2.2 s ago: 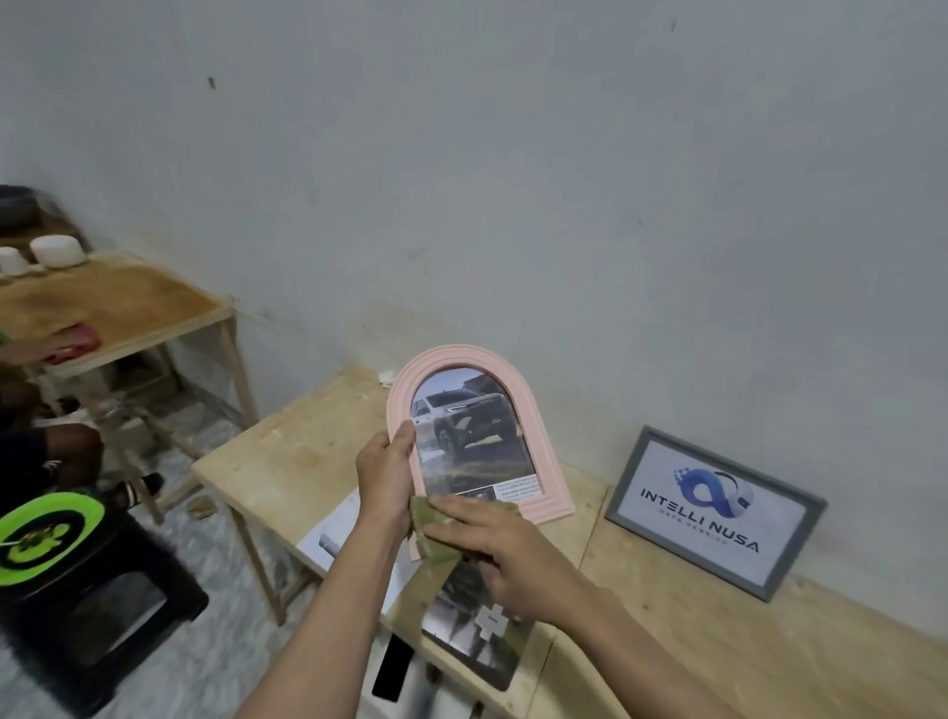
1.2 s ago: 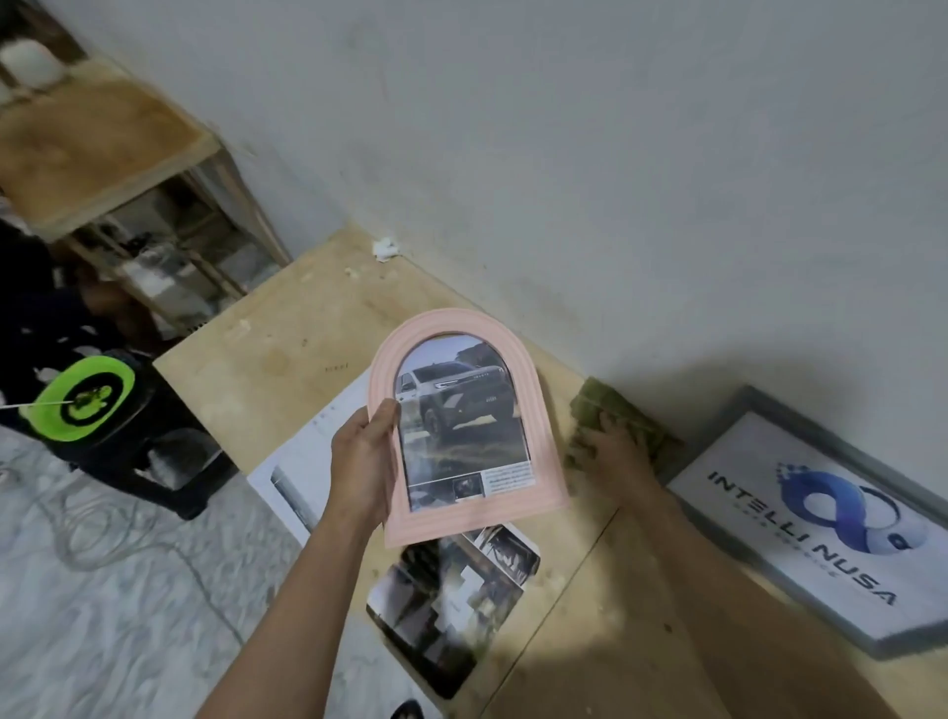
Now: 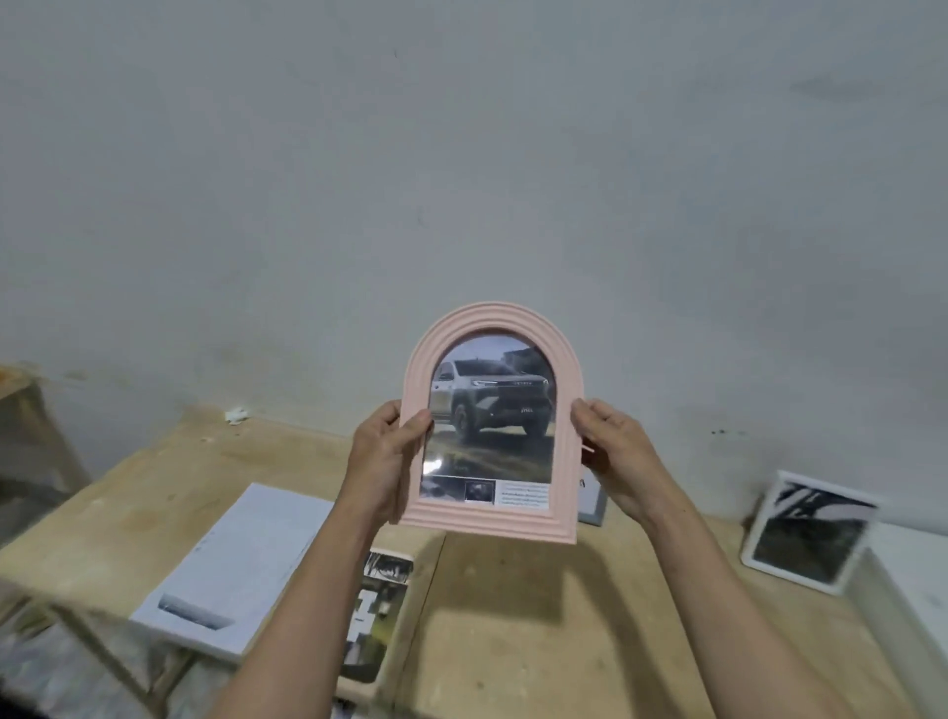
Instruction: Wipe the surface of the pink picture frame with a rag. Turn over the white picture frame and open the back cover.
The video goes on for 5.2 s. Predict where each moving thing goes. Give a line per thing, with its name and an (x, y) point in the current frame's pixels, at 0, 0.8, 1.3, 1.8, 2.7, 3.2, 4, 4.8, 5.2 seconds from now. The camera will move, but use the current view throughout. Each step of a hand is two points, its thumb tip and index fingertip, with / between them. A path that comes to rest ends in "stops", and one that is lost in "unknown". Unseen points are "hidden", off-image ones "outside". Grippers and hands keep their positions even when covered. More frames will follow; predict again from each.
pink arched picture frame: (490, 424) (740, 467) (705, 461) (683, 479) stops
white picture frame: (809, 532) (809, 532) (809, 532) (809, 532) (809, 532) (809, 532) (778, 551) (585, 631) (557, 695)
brown frame back cover with stand: hidden hidden hidden hidden hidden hidden hidden (599, 623) (566, 680)
picture with white patchwork back: (809, 532) (809, 532) (809, 532) (809, 532) (809, 532) (809, 532) (793, 548) hidden hidden
left hand: (433, 417)/(437, 413) (679, 415)/(684, 416) (661, 435)/(662, 428) (649, 455)/(649, 452) (649, 458)/(645, 452) (734, 463)/(729, 455) (764, 483)/(770, 500) (534, 614)/(543, 607) (506, 684)/(515, 674)
right hand: (562, 408)/(554, 426) (817, 451)/(804, 437) (751, 474)/(752, 465) (723, 487)/(730, 489) (718, 487)/(725, 483) (795, 491)/(792, 480) (857, 536)/(862, 538) (671, 668)/(659, 671) outside/(635, 714)

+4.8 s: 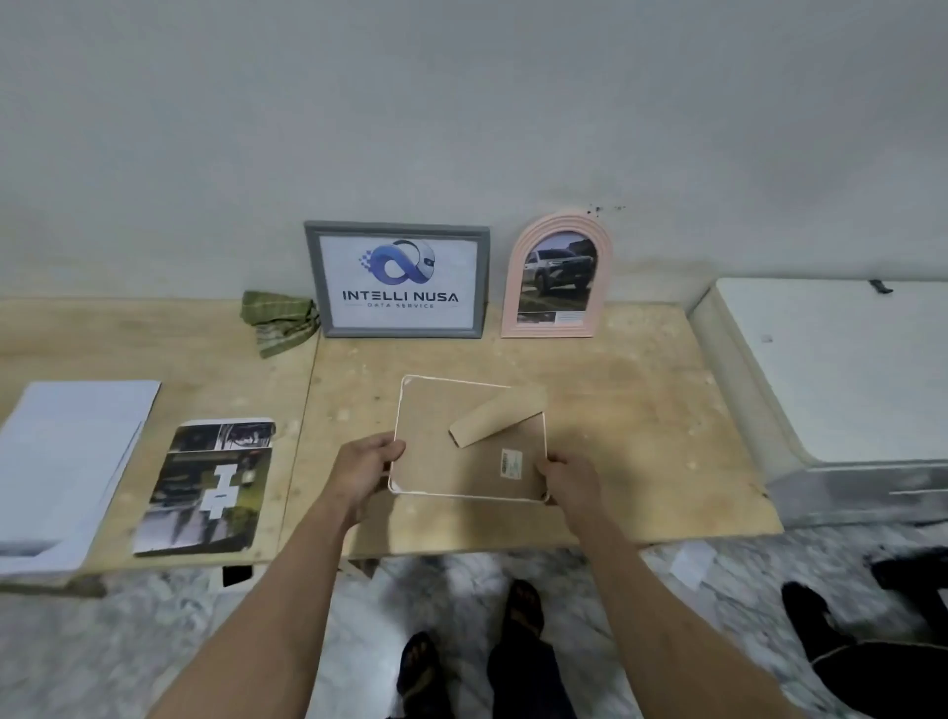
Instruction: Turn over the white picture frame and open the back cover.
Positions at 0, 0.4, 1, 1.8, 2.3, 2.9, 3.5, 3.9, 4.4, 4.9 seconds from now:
white picture frame: (470, 439) (449, 493) (444, 495) (447, 498) (448, 497) (448, 493) (449, 492) (457, 487) (451, 488) (476, 488)
brown frame back cover with stand: (470, 439) (446, 492) (444, 492) (445, 494) (446, 493) (445, 491) (446, 490) (450, 481) (419, 485) (409, 482)
left hand: (400, 449)/(410, 439) (385, 513)/(394, 502) (397, 468)/(386, 462) (391, 442)/(389, 457) (401, 463)/(390, 456) (394, 479)/(388, 473) (397, 478)/(391, 485) (388, 484)/(394, 486) (354, 489)/(362, 478) (344, 490)/(347, 479)
right hand: (540, 460)/(530, 464) (522, 505)/(512, 498) (479, 543)/(513, 485) (492, 535)/(510, 482) (486, 539)/(510, 483) (483, 543)/(510, 485) (485, 541)/(512, 483) (485, 536)/(515, 482) (490, 528)/(503, 479) (492, 536)/(495, 489)

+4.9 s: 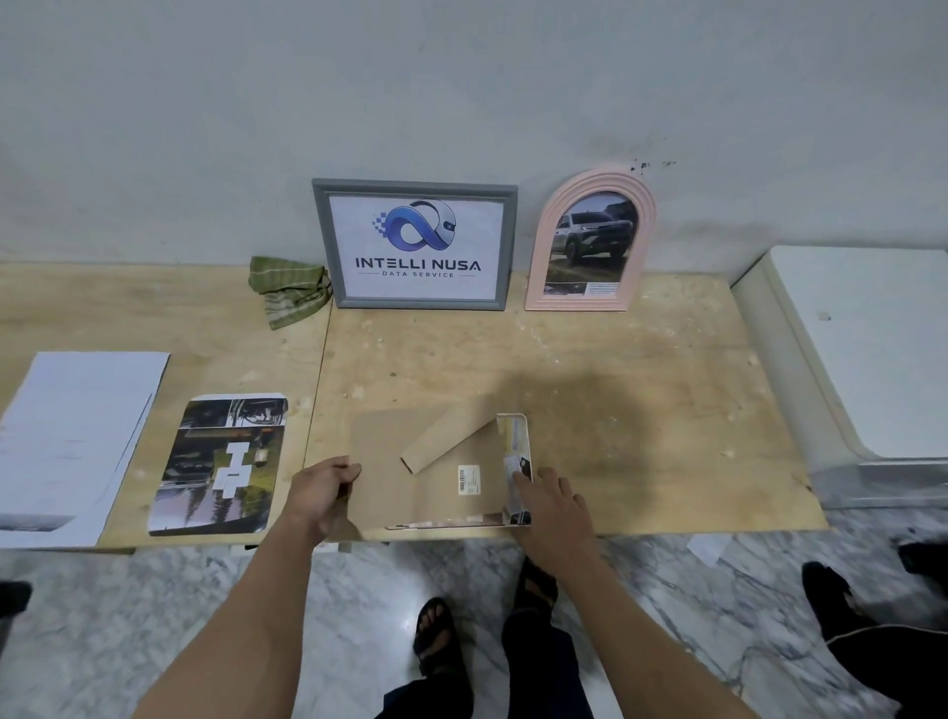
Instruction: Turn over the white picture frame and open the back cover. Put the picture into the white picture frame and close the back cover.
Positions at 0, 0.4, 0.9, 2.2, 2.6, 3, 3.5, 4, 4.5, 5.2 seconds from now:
white picture frame: (496, 473) (452, 482) stops
brown frame back cover with stand: (427, 467) (524, 456) (638, 465) stops
picture with white patchwork back: (514, 468) (514, 468) (514, 468) (451, 443) (449, 455) (410, 448) (127, 447) (22, 444) (72, 451) (72, 451)
dark car picture with white cross on back: (219, 464) (219, 464) (219, 464) (219, 464) (219, 464) (219, 464) (219, 464) (219, 464) (219, 464) (223, 484)
left hand: (358, 475)/(362, 463) (450, 456)/(452, 446) (570, 455)/(571, 456) (421, 448)/(413, 448) (419, 443)/(415, 443) (364, 461)/(360, 449) (114, 493)/(97, 507) outside (32, 528)/(35, 548) (155, 557)/(141, 566)
right hand: (513, 526)/(517, 477) (601, 466)/(594, 461) (706, 474)/(700, 468) (515, 460)/(522, 453) (520, 464)/(521, 451) (485, 428)/(484, 438) (241, 393)/(243, 396) (91, 379)/(90, 382) (157, 377)/(157, 381) (268, 425)/(270, 423)

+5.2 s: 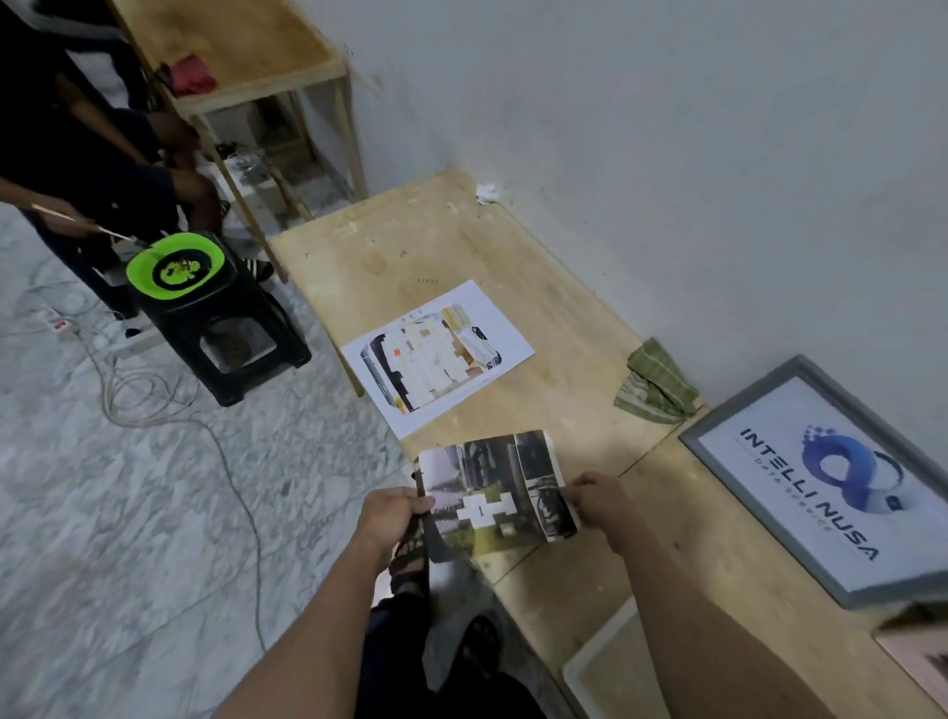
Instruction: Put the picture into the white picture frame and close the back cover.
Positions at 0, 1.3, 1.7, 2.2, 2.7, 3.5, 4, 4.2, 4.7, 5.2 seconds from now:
white picture frame: (615, 667) (615, 667) (615, 667) (615, 667) (615, 667) (615, 667) (615, 667) (615, 667) (646, 697) (672, 667)
brown frame back cover with stand: outside outside outside outside outside outside (677, 713) (653, 701) (657, 709) (683, 681)
dark car picture with white cross on back: (493, 494) outside outside outside outside outside outside hidden hidden hidden
left hand: (431, 510)/(424, 513) (641, 635)/(645, 624) (640, 657)/(657, 623) (657, 663)/(664, 623) outside outside (630, 667)/(641, 671) (612, 650)/(628, 655) (608, 664)/(616, 668) (622, 626)/(615, 642)
right hand: (564, 495)/(570, 500) outside outside outside outside outside outside outside outside outside

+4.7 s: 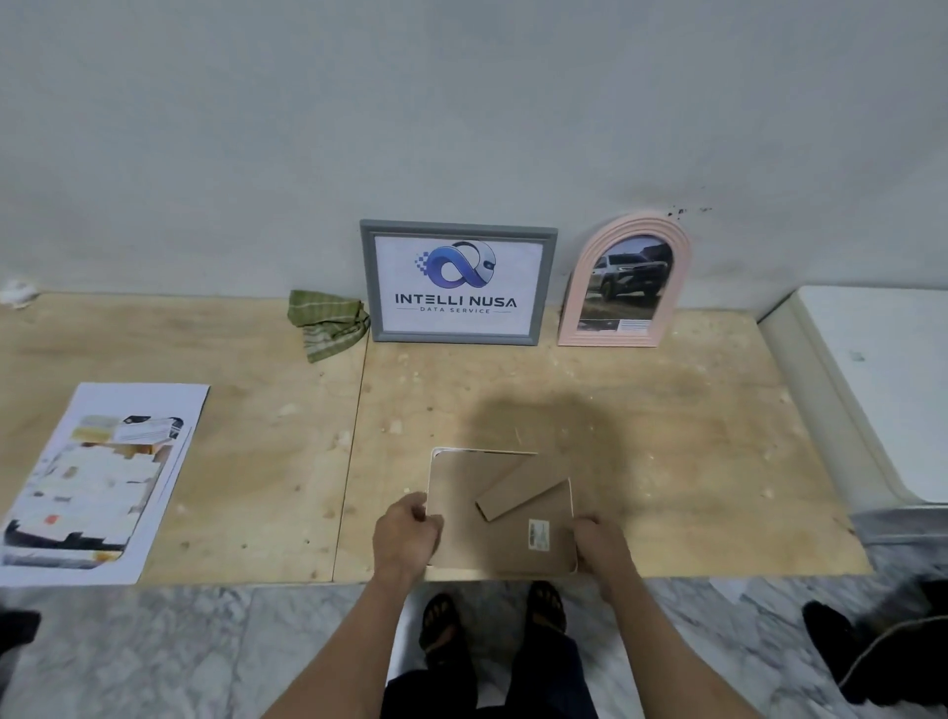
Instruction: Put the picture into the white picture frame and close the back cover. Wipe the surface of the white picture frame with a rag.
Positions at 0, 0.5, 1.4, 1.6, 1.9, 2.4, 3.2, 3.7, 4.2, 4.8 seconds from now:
green rag: (327, 323) (327, 323) (327, 323) (327, 323) (327, 323) (327, 323) hidden hidden (312, 307) (361, 320)
white picture frame: (501, 511) (489, 483) (570, 617) (589, 644) (594, 696) (568, 660) (343, 350) (280, 274) (207, 312) (255, 375)
brown frame back cover with stand: (501, 511) (489, 483) (574, 632) (594, 663) outside (572, 692) (325, 358) hidden hidden hidden
dark car picture with white cross on back: hidden hidden hidden hidden hidden hidden hidden (274, 270) (202, 306) (252, 372)
left hand: (434, 528)/(438, 524) (418, 497)/(424, 510) (477, 547)/(491, 564) (488, 574)/(505, 583) (487, 571)/(504, 574) (455, 560)/(461, 552) (238, 304)/(248, 321) (218, 305)/(245, 305) (154, 314)/(158, 330) (202, 376)/(218, 373)
right hand: (568, 526)/(563, 524) (546, 512)/(547, 492) (688, 599)/(662, 569) (714, 619)/(687, 594) (728, 640)/(700, 628) (698, 586)/(665, 560) (357, 306)/(355, 295) (324, 232)/(354, 259) (282, 276)/(285, 286) (337, 290)/(328, 288)

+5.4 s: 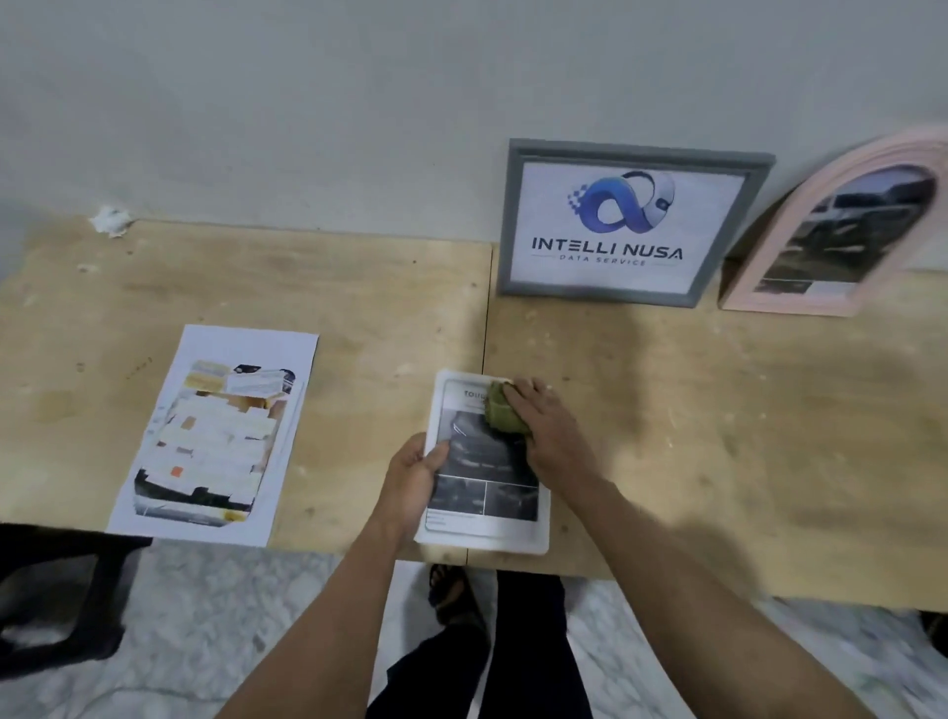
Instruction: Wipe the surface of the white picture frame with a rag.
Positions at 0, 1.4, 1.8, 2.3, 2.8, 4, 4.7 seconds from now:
green rag: (504, 408) (478, 299) (417, 385) (316, 200) outside hidden hidden
white picture frame: (484, 463) (486, 395) (459, 277) (311, 50) outside hidden hidden
dark car picture with white cross on back: (484, 463) (479, 396) (458, 271) (303, 26) outside hidden hidden
left hand: (447, 446)/(457, 447) (418, 362)/(435, 381) (353, 246)/(377, 264) outside/(160, 34) unknown
right hand: (539, 437)/(510, 387) (499, 323)/(476, 264) (436, 394)/(365, 358) (359, 245)/(214, 166) unknown

